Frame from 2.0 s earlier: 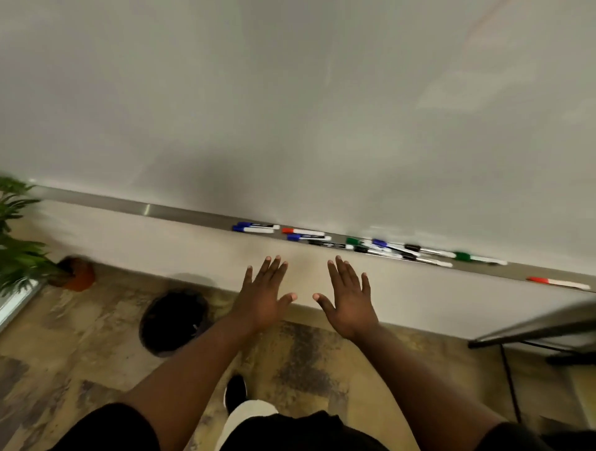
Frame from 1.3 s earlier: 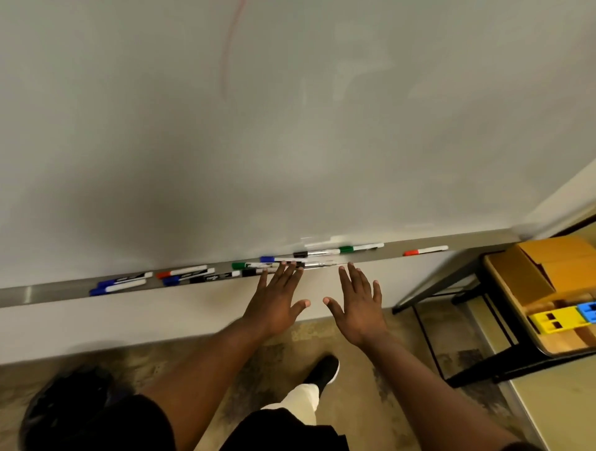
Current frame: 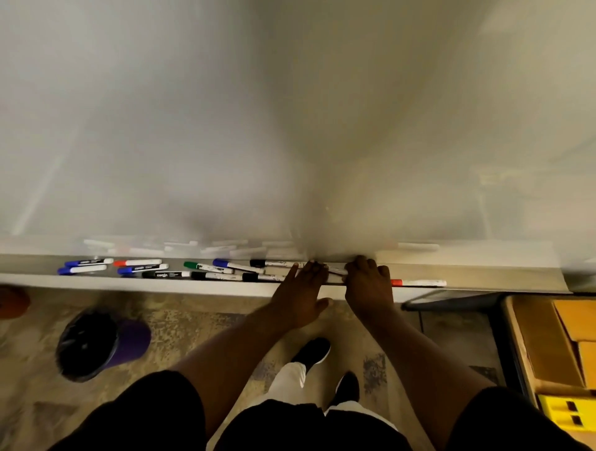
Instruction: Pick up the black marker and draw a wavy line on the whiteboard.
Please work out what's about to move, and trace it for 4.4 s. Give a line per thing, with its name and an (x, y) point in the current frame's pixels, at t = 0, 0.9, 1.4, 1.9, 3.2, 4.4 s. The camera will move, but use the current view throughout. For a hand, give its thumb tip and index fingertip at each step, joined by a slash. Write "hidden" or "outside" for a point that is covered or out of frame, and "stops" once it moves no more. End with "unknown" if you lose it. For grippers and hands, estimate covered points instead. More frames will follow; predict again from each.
green-capped white marker: (336, 266) (292, 301) (196, 273) hidden outside (129, 246)
left hand: (327, 298)/(325, 266) (280, 307)/(281, 307) (159, 285)/(170, 277) unknown
right hand: (353, 290)/(351, 279) (282, 310)/(288, 297) (186, 284)/(200, 276) unknown

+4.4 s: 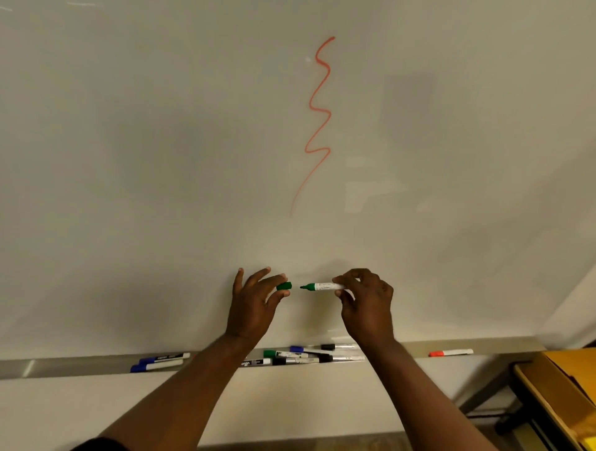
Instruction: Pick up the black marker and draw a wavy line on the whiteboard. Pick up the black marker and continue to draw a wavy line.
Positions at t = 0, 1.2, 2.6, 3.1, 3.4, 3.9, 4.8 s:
green-capped white marker: (323, 286) (259, 351) outside hidden hidden hidden hidden
left hand: (286, 294)/(283, 279) (241, 363)/(240, 353) outside outside outside/(14, 422) (144, 433)/(137, 398) (326, 371)/(316, 349)
right hand: (341, 294)/(336, 280) (283, 352)/(269, 344) outside (1, 450)/(33, 406) (51, 435)/(80, 389) (175, 418)/(196, 377) (356, 369)/(361, 354)

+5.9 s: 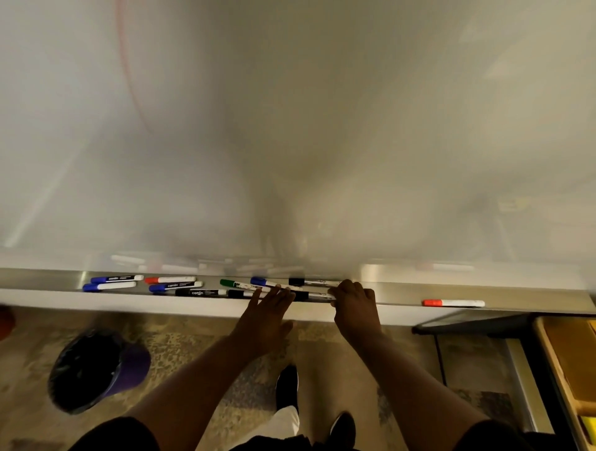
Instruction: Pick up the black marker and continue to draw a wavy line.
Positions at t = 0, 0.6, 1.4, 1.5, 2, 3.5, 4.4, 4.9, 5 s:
black marker with red-printed label: (316, 297) (322, 330) (213, 369) (186, 374) (158, 378) hidden outside outside outside
left hand: (294, 319)/(292, 289) (308, 335)/(303, 333) (204, 371)/(217, 360) (182, 373)/(195, 361) (158, 375)/(173, 353) unknown
right hand: (340, 307)/(332, 295) (334, 335)/(334, 327) (208, 374)/(225, 347) (182, 378)/(204, 351) (149, 384)/(179, 358) unknown

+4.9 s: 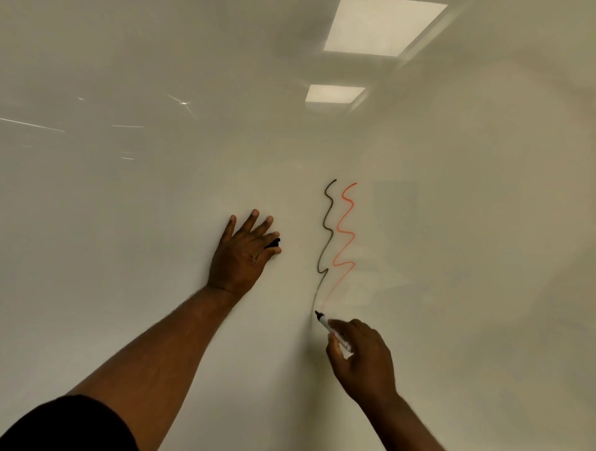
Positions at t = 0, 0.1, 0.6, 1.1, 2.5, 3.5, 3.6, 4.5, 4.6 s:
black marker with red-printed label: (333, 332) (339, 328) (335, 335) (328, 365) (347, 442) outside outside outside outside
left hand: (275, 248)/(275, 232) (280, 265)/(279, 251) (296, 336)/(290, 321) (313, 374)/(307, 360) (327, 446)/(315, 417) outside outside outside outside
right hand: (331, 340)/(329, 324) (339, 337)/(337, 320) (354, 350)/(350, 334) (351, 375)/(345, 359) outside/(377, 441) outside outside outside outside

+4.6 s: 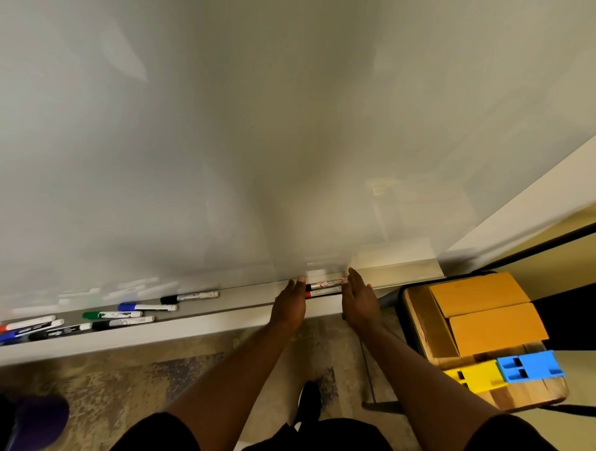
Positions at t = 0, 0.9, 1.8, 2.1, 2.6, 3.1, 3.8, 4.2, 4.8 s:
black marker with red-printed label: (326, 284) (301, 290) (295, 290) stops
black-capped white marker: (190, 297) (190, 297) (190, 297) (190, 297) (199, 298) (161, 315) (90, 383) (53, 437) outside
left hand: (301, 276)/(303, 284) (273, 282)/(273, 291) (184, 320)/(175, 294) (177, 324)/(172, 297) (175, 322)/(173, 292) (132, 317)/(137, 319) (59, 398)/(71, 395) outside outside
right hand: (346, 280)/(351, 269) (322, 289)/(325, 276) (204, 319)/(206, 297) (194, 317)/(188, 307) (216, 314)/(212, 302) (170, 324)/(169, 312) (50, 407)/(77, 389) outside outside

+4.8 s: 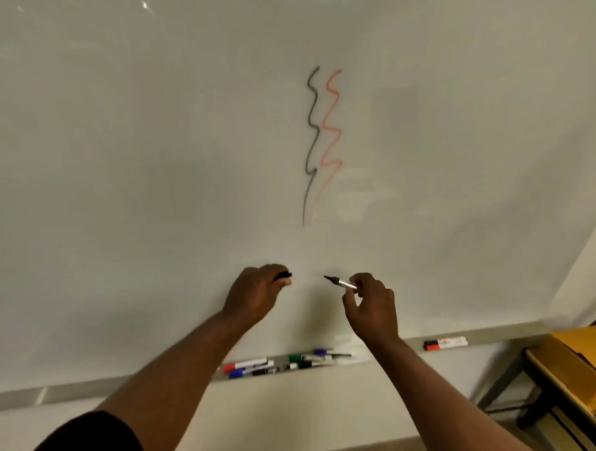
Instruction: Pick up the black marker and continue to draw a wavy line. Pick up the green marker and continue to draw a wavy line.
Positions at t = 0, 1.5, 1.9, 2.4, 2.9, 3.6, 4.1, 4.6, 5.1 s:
black-capped white marker: (343, 283) (365, 150) (361, 200) (340, 269) (324, 352) (295, 398) (319, 392) (403, 342) (438, 339)
left hand: (289, 278)/(287, 274) (261, 99)/(257, 78) (264, 123)/(261, 104) (269, 206)/(270, 194) (284, 350)/(285, 343) (281, 401)/(282, 395) (307, 392)/(308, 389) (397, 346)/(396, 344) (436, 338)/(433, 338)
right hand: (348, 292)/(351, 284) (362, 156)/(360, 145) (351, 213)/(350, 201) (341, 274)/(338, 264) (336, 366)/(332, 354) (313, 410)/(307, 395) (334, 397)/(329, 386) (418, 345)/(410, 340) (451, 339)/(445, 334)

